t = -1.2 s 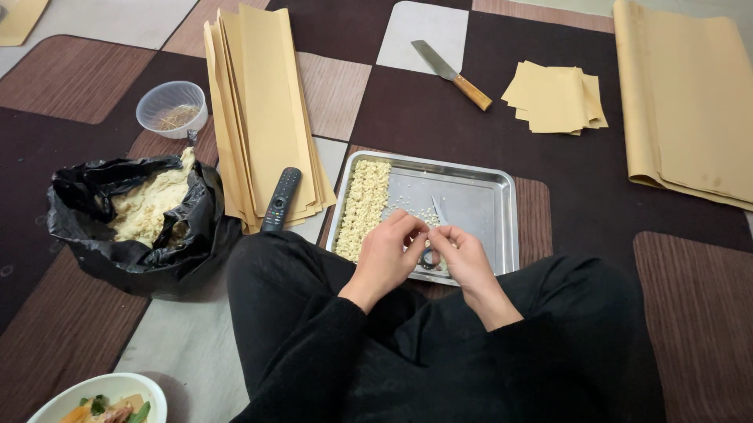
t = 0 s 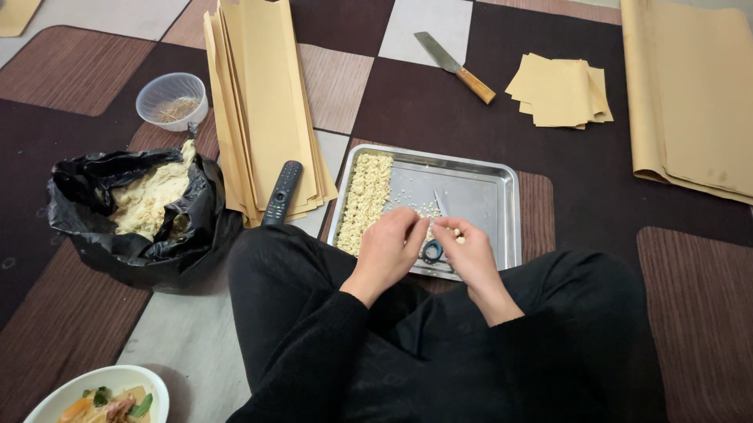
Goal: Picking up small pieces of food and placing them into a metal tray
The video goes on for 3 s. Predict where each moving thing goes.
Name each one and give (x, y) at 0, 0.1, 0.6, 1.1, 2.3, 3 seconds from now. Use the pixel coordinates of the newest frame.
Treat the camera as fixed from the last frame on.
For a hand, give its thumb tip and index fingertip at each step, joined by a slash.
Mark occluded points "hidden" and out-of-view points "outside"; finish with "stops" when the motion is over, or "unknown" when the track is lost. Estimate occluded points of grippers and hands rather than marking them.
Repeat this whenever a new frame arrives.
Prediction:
small pale piece of food: (458, 236) (456, 240) (431, 230) stops
left hand: (425, 225)/(415, 232) (424, 227)/(422, 221) (429, 241)/(429, 235) (428, 238)/(430, 233) (428, 235)/(426, 237) (421, 219)/(416, 231)

